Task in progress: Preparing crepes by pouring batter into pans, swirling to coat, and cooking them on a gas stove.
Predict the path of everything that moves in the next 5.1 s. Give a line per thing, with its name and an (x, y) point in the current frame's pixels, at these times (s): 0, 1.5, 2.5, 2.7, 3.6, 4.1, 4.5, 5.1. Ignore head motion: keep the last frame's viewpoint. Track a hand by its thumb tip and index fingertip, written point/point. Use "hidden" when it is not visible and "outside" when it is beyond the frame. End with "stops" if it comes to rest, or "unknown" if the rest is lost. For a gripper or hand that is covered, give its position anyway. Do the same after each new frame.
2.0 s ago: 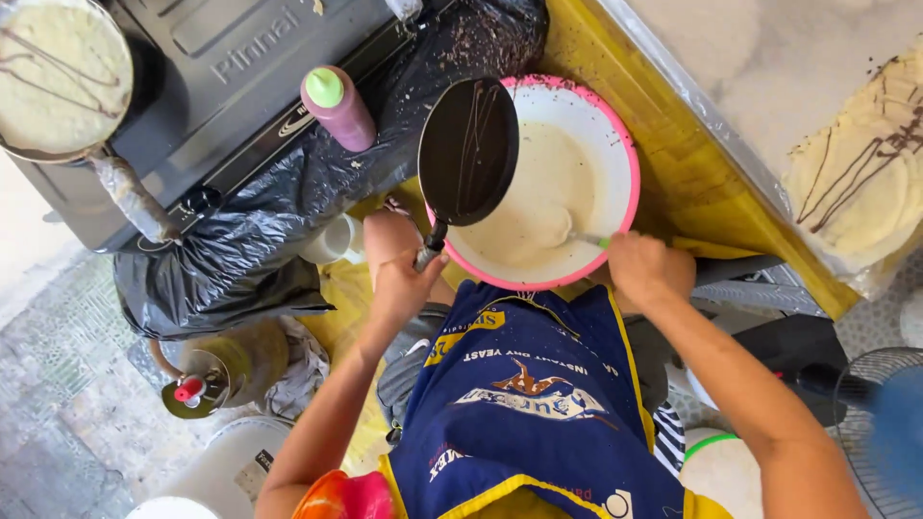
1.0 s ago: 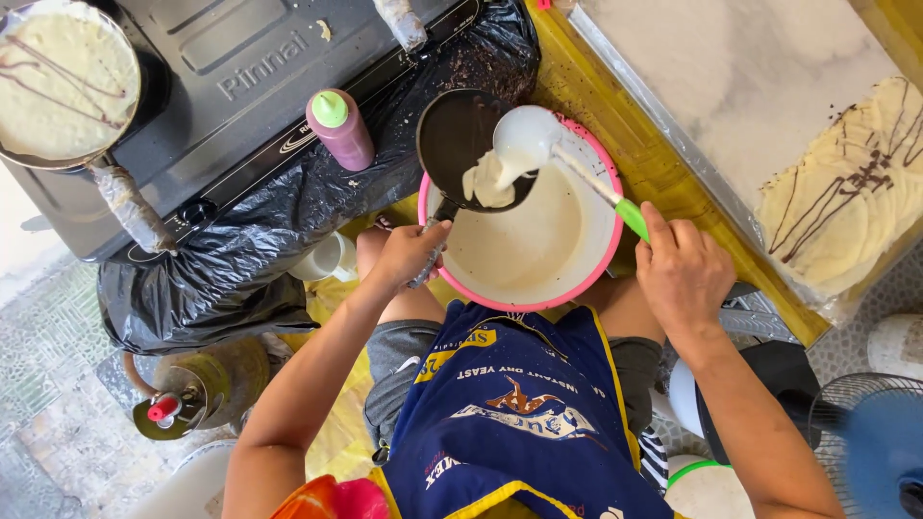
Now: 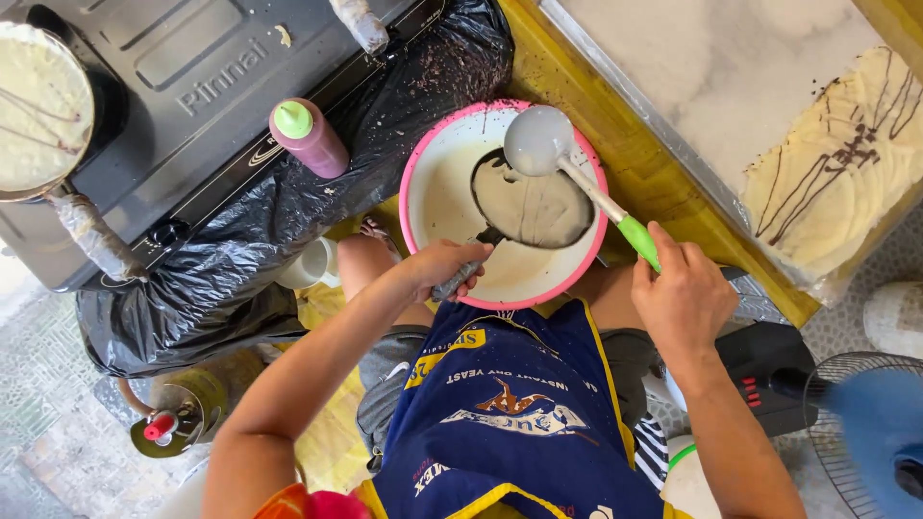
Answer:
small frying pan with wrapped handle: (532, 199) (563, 204) (489, 192) (467, 190) outside outside outside outside
small frying pan with wrapped handle: (358, 22) (358, 22) (358, 22) (358, 22) outside (918, 112) outside outside
metal ladle with green handle: (584, 183) (627, 179) (554, 266) (558, 270) (589, 277) stops
left hand: (489, 248)/(480, 273) (492, 299)/(488, 315) (430, 271)/(405, 271) (444, 279)/(431, 290) outside/(348, 19) outside/(343, 15) (372, 88)/(401, 127) (618, 239)/(580, 180)
right hand: (651, 256)/(654, 228) (687, 252)/(698, 234) (587, 289)/(579, 280) (586, 270)/(584, 259) (639, 22)/(591, 20) (836, 240)/(825, 222) (873, 211)/outside (670, 166)/(648, 198)

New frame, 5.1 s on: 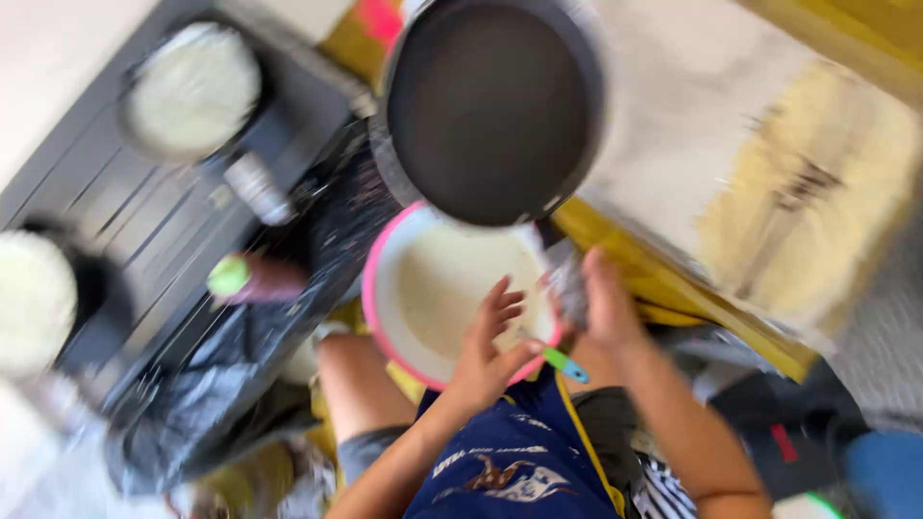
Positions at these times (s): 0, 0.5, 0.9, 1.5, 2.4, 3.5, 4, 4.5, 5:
small frying pan with wrapped handle: (493, 108) (64, 464) (295, 335) (450, 319) (28, 494) (329, 329) (417, 300) (410, 282) (403, 265)
metal ladle with green handle: (552, 356) (552, 356) (552, 356) (552, 356) hidden (526, 353) (550, 326) (465, 318) (438, 287)
chocolate squeeze bottle with green cap: (257, 280) (257, 280) (386, 337) (536, 352) (257, 289) stops
left hand: (537, 349)/(500, 287) (262, 490)/(252, 502) (346, 440)/(348, 453) (448, 416)/(443, 427) outside (354, 455)/(351, 476) (381, 392)/(359, 397) (395, 356)/(394, 379) (401, 365)/(415, 383)
right hand: (585, 261)/(583, 285) (277, 322)/(294, 243) (364, 363)/(388, 284) (502, 370)/(530, 311) (257, 318)/(264, 247) (547, 365)/(557, 342) (623, 340)/(616, 324) (576, 354)/(546, 327) (564, 325)/(532, 302)

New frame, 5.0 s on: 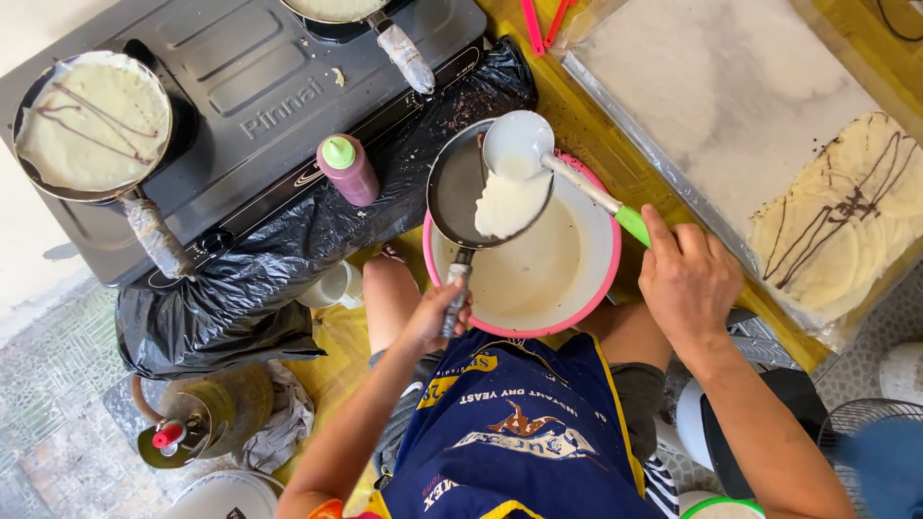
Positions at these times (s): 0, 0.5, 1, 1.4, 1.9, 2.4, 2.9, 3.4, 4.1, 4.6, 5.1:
small frying pan with wrapped handle: (489, 183) (549, 194) (567, 225) (575, 224) (501, 219) (513, 235) (491, 227) (427, 103) (111, 117) hidden hidden
small frying pan with wrapped handle: (94, 125) (94, 125) (94, 125) (94, 125) (94, 125) (94, 125) (94, 125) (20, 87) (598, 108) outside outside
metal ladle with green handle: (571, 176) (579, 221) (626, 215) (634, 200) (596, 272) (569, 298) (603, 309) stops
left hand: (462, 278)/(469, 301) (512, 263)/(508, 290) (512, 305)/(497, 319) (515, 312)/(503, 327) (450, 300)/(424, 301) (455, 304)/(432, 304) (476, 305)/(471, 308) (391, 249)/(395, 258) (152, 206)/(198, 212) unknown
right hand: (664, 241)/(644, 211) (660, 277)/(646, 249) (678, 287)/(683, 254) (688, 275)/(693, 248) (638, 315)/(634, 292) (598, 322)/(590, 310) (417, 277)/(406, 272) (54, 183)/(60, 194) (657, 257)/(618, 229) (875, 273)/outside (887, 266)/outside

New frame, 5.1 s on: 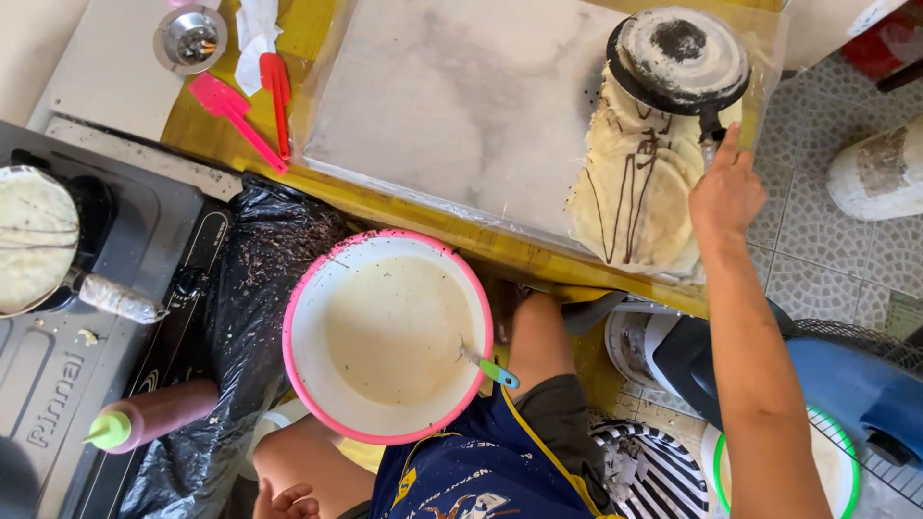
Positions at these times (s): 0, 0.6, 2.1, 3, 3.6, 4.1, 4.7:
small frying pan with wrapped handle: (679, 59) (77, 435) (334, 358) (100, 413) (321, 325) (339, 345) (312, 332)
metal ladle with green handle: (486, 365) (486, 365) (486, 365) (459, 370) (463, 358) (368, 399) (285, 378)
chocolate squeeze bottle with green cap: (156, 414) hidden (423, 397) (245, 409) (149, 416) stops
right hand: (712, 179)/(740, 124) (296, 448)/(294, 487) (370, 424)/(401, 345) (475, 369)/(477, 340) (532, 340)/(529, 330) (482, 385)/(459, 360) (426, 357)/(396, 348)

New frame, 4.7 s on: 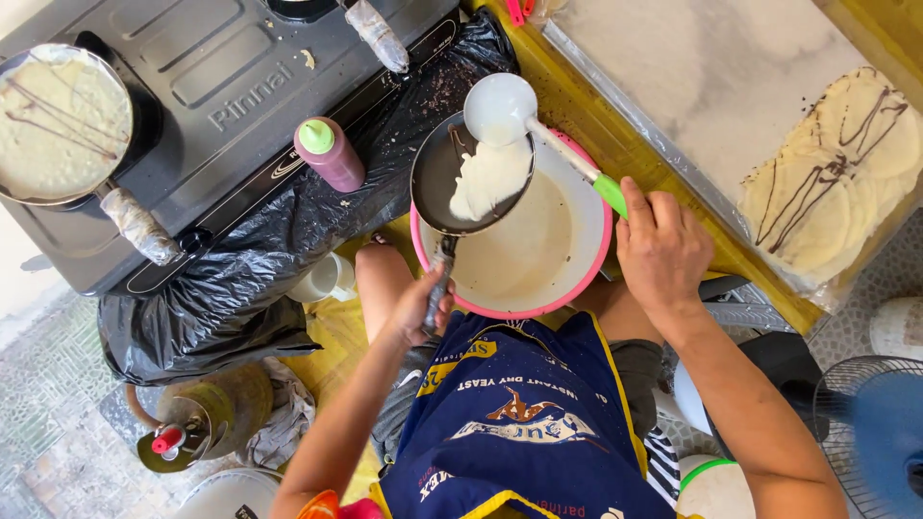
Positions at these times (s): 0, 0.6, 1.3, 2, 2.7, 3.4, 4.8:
small frying pan with wrapped handle: (472, 173) (526, 154) (554, 197) (574, 142) (571, 137) (567, 120) (484, 197)
metal ladle with green handle: (560, 148) (563, 188) (625, 167) (621, 209) (648, 209) (665, 216) (555, 281)
left hand: (442, 264)/(453, 290) (484, 235)/(486, 264) (504, 299)/(501, 314) (519, 263)/(504, 280) (515, 244)/(502, 268) (505, 255)/(503, 272) (462, 299)/(457, 316)
right hand: (632, 212)/(626, 186) (640, 247)/(635, 224) (682, 242)/(686, 218) (709, 271)/(703, 257) (705, 280)/(714, 271) (737, 286)/(745, 281) (587, 305)/(582, 294)

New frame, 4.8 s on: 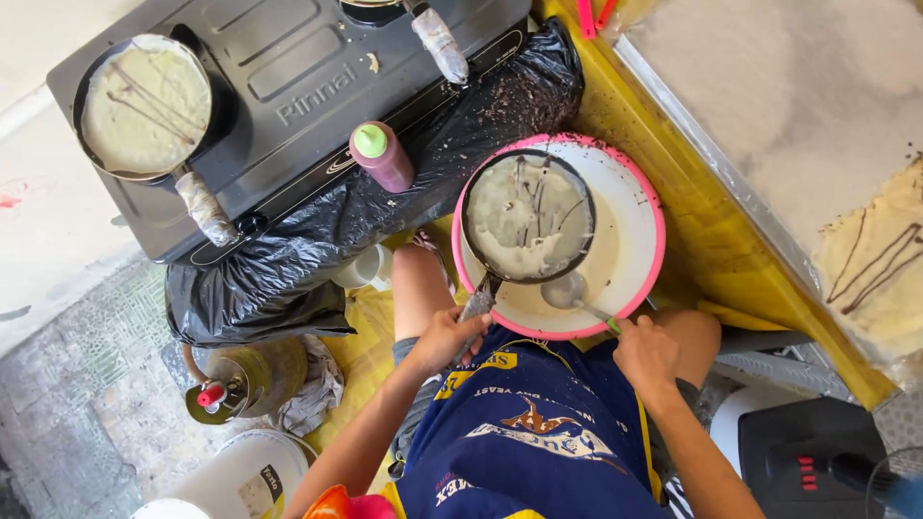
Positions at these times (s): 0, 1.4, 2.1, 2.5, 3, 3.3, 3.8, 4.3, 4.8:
small frying pan with wrapped handle: (378, 4) (378, 4) (378, 4) (378, 4) (378, 4) (378, 4) outside (733, 155) outside
small frying pan with wrapped handle: (528, 216) (565, 231) (533, 212) (564, 221) (537, 204) (539, 232) outside outside outside
metal ladle with green handle: (591, 308) (653, 215) (669, 261) (594, 305) (594, 311) (609, 322) stops
left hand: (490, 316)/(483, 331) (512, 332)/(506, 346) (487, 314)/(468, 325) (469, 294)/(438, 296) (481, 291)/(455, 297) (506, 314)/(502, 336) (439, 70)/(448, 96) (391, 17)/(418, 38) (507, 220)/(539, 261)
right hand: (623, 339)/(619, 326) (684, 301)/(706, 283) (697, 338)/(718, 319) (623, 341)/(620, 326) (612, 331)/(619, 310) (500, 87)/(502, 74) outside (767, 300)/(740, 295) outside

